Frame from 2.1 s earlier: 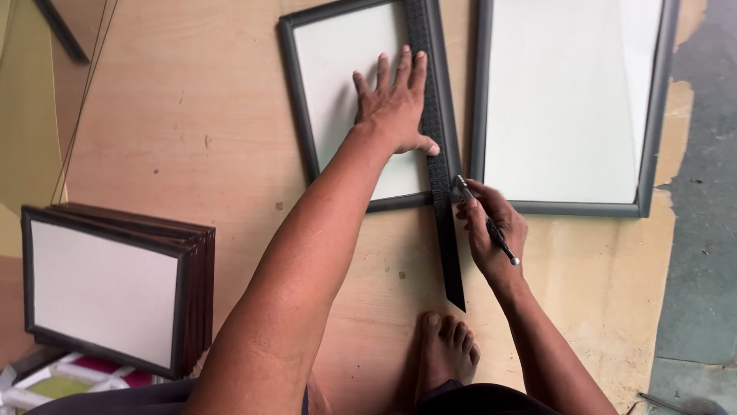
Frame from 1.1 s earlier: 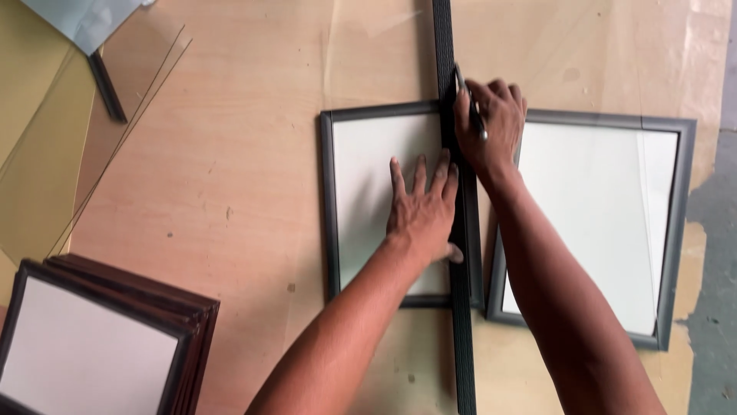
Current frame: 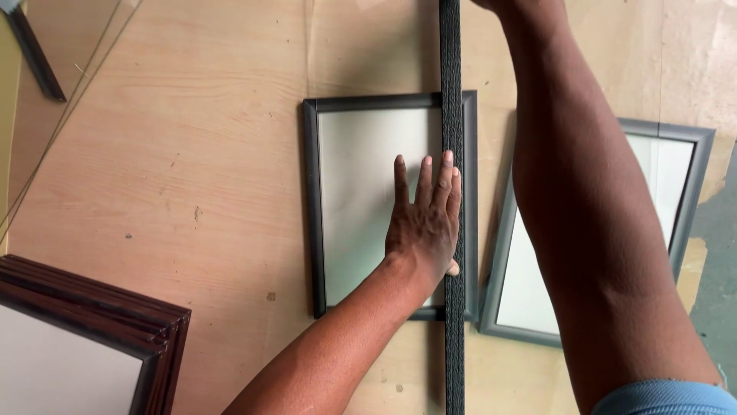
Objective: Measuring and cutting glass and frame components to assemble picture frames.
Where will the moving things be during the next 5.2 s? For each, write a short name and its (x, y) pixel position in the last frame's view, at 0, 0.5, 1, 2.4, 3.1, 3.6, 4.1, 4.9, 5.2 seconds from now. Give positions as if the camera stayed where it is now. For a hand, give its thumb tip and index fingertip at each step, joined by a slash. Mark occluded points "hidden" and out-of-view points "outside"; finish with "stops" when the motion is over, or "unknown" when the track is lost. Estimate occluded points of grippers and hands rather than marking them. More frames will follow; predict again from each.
pen-style glass cutter: (483, 137) outside outside outside stops
long black moulding strip: (453, 179) (458, 178) (463, 197) (455, 170) stops
gray picture frame with white backing: (597, 231) (597, 231) (597, 231) (618, 225) (623, 225) outside outside stops
clear glass offcut: hidden hidden hidden hidden hidden hidden hidden (597, 225) (600, 258)
left hand: (454, 278)/(455, 172) (458, 282)/(457, 166) (460, 278)/(459, 168) (377, 276)/(352, 215) (377, 274)/(353, 217) (372, 279)/(345, 224) (359, 255)/(327, 207) (377, 257)/(322, 208) (385, 252)/(330, 201)
right hand: outside/(494, 8) (483, 273)/(483, 273) outside (726, 282)/outside (726, 263)/outside outside/(480, 400) (582, 257)/(633, 215) (544, 312)/(590, 280) (573, 411)/(583, 390)

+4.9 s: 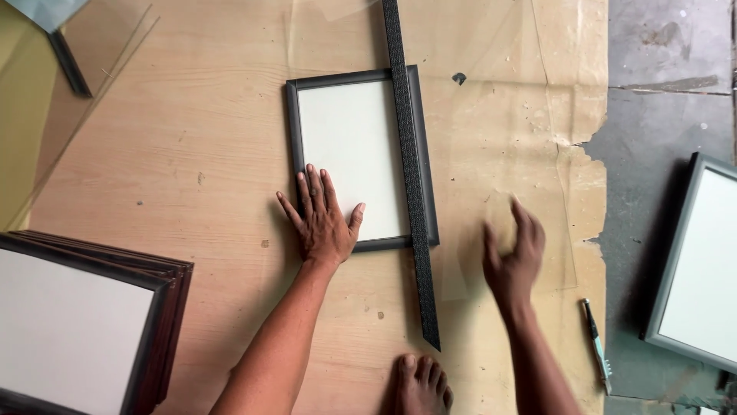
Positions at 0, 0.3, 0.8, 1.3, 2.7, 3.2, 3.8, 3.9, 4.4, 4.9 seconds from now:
long black moulding strip: (409, 148) (409, 148) (409, 148) (409, 148) (409, 148) (409, 148) (409, 148) (415, 136) (604, 215) (581, 357)
large clear glass sheet: (348, 113) (348, 113) (348, 113) (348, 113) (348, 113) (348, 113) (348, 113) (348, 113) (348, 113) (371, 114)
clear glass offcut: (507, 161) (524, 200) (531, 186) (578, 165) (707, 277) outside hidden hidden hidden hidden
left hand: (363, 207)/(322, 171) (369, 205)/(328, 169) (367, 216)/(324, 174) (413, 193)/(399, 174) (384, 234)/(373, 208) (401, 249)/(392, 222) (365, 235)/(336, 206) (372, 238)/(339, 209) (367, 240)/(327, 213) (354, 227)/(321, 204)
right hand: (483, 230)/(510, 203) (519, 317)/(529, 309) (530, 286)/(519, 274) (569, 275)/(576, 245) (724, 412)/(726, 406) outside (458, 309)/(484, 284) (429, 306)/(462, 271) (559, 313)/(593, 298) (433, 265)/(452, 245)

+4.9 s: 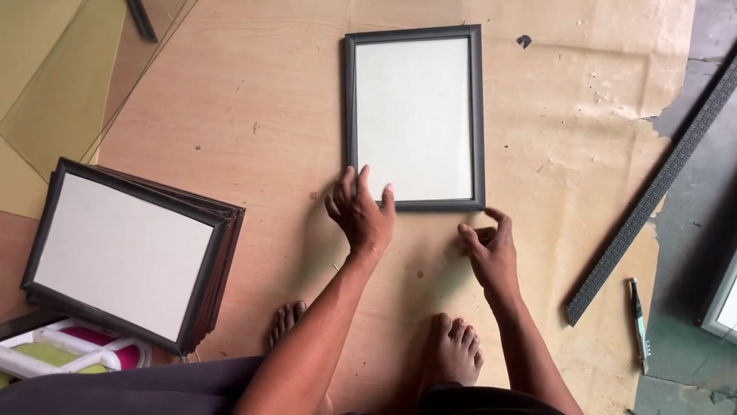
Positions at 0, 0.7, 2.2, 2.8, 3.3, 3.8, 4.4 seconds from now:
black picture frame with white backing: (415, 119) (415, 119) (404, 198) (405, 194) (409, 193) (411, 192) (407, 183)
large clear glass sheet: (415, 86) (416, 157) (475, 188) (468, 191) (469, 194) (471, 192) (478, 184)
left hand: (391, 190)/(362, 166) (387, 158)/(393, 179) (363, 219)/(359, 210) (325, 195)/(296, 180) (327, 201)/(302, 181) (327, 200)/(303, 180) (332, 194)/(310, 173)
right hand: (464, 229)/(485, 213) (501, 273)/(486, 257) (627, 265)/(639, 245) (509, 244)/(513, 221) (507, 236)/(513, 215) (505, 235)/(512, 214) (568, 236)/(557, 229)

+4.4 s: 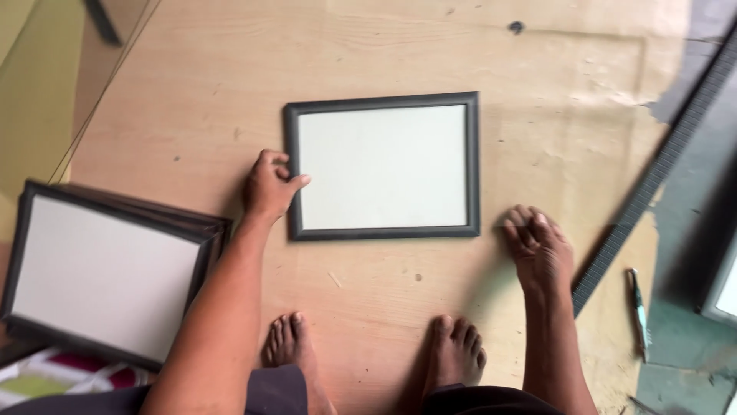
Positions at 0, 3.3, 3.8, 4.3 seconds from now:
black picture frame with white backing: (383, 167) (366, 159) stops
gray picture frame with white backing: hidden hidden outside (575, 99)
large clear glass sheet: (455, 165) (497, 159) outside (453, 21)
left hand: (306, 181)/(282, 160) (566, 167)/(573, 155) outside outside

